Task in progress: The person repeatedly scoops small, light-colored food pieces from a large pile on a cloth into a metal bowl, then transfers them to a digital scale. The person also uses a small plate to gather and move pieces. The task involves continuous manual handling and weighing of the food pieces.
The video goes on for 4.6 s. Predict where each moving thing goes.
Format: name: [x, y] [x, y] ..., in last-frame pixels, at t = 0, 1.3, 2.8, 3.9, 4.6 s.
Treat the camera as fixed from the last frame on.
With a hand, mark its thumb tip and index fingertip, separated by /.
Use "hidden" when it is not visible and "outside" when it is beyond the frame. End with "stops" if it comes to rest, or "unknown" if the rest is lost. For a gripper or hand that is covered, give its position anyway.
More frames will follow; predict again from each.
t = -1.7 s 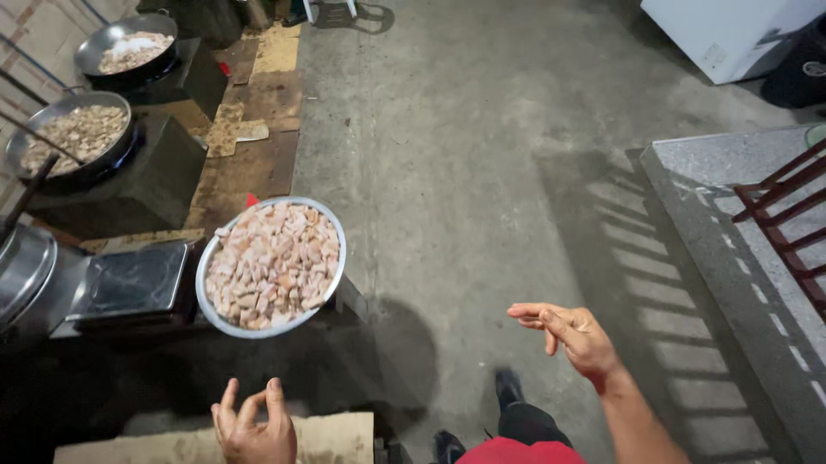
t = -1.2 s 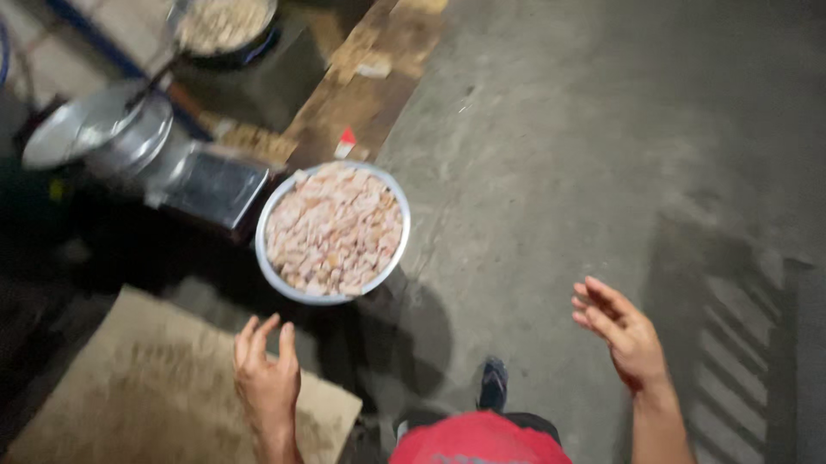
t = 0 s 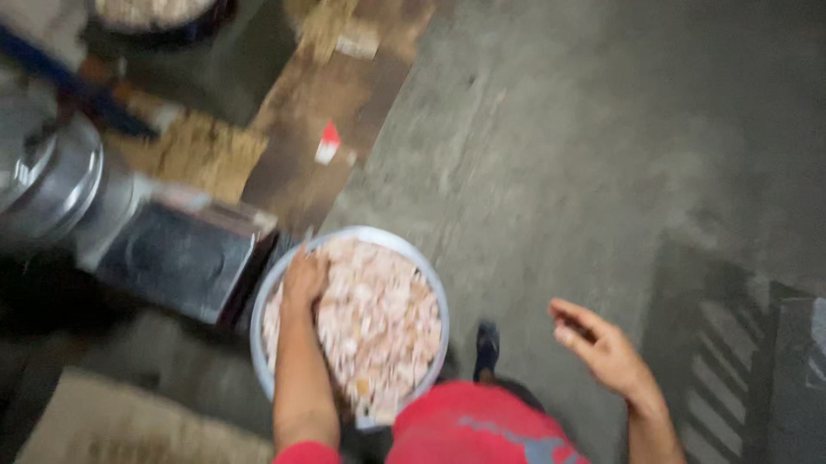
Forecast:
left hand: [329, 248]/[318, 252] [390, 334]/[372, 319] [378, 342]/[358, 326] [510, 197]/[493, 172] outside
right hand: [560, 331]/[554, 303] [509, 280]/[498, 270] [488, 304]/[475, 274] [694, 208]/[705, 171] [768, 8]/outside

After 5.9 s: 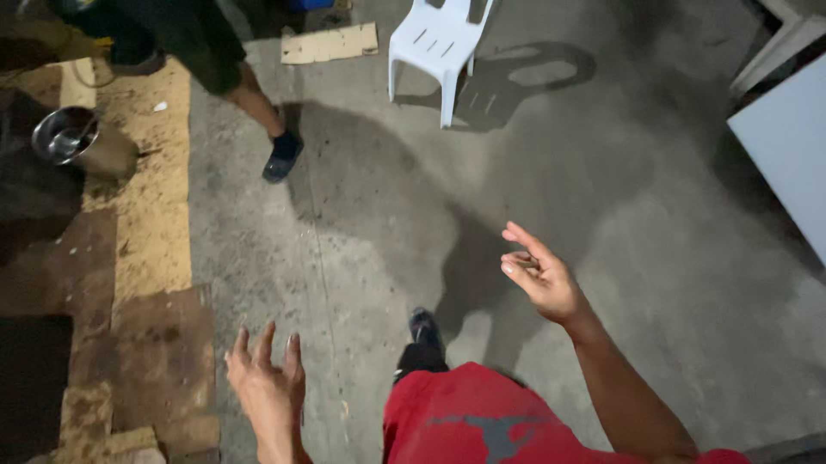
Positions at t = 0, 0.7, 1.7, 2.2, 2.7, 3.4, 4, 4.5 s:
left hand: [294, 337]/[270, 320] [263, 162]/[242, 150] [248, 109]/[248, 121] [291, 148]/[278, 158] [335, 126]/[322, 143] [355, 152]/[344, 171] stops
right hand: [507, 259]/[511, 219] [454, 88]/[456, 64] [300, 78]/[300, 89] [283, 84]/[274, 93] [299, 88]/[283, 100] [303, 108]/[287, 121] [298, 109]/[283, 121] [295, 107]/[279, 120]

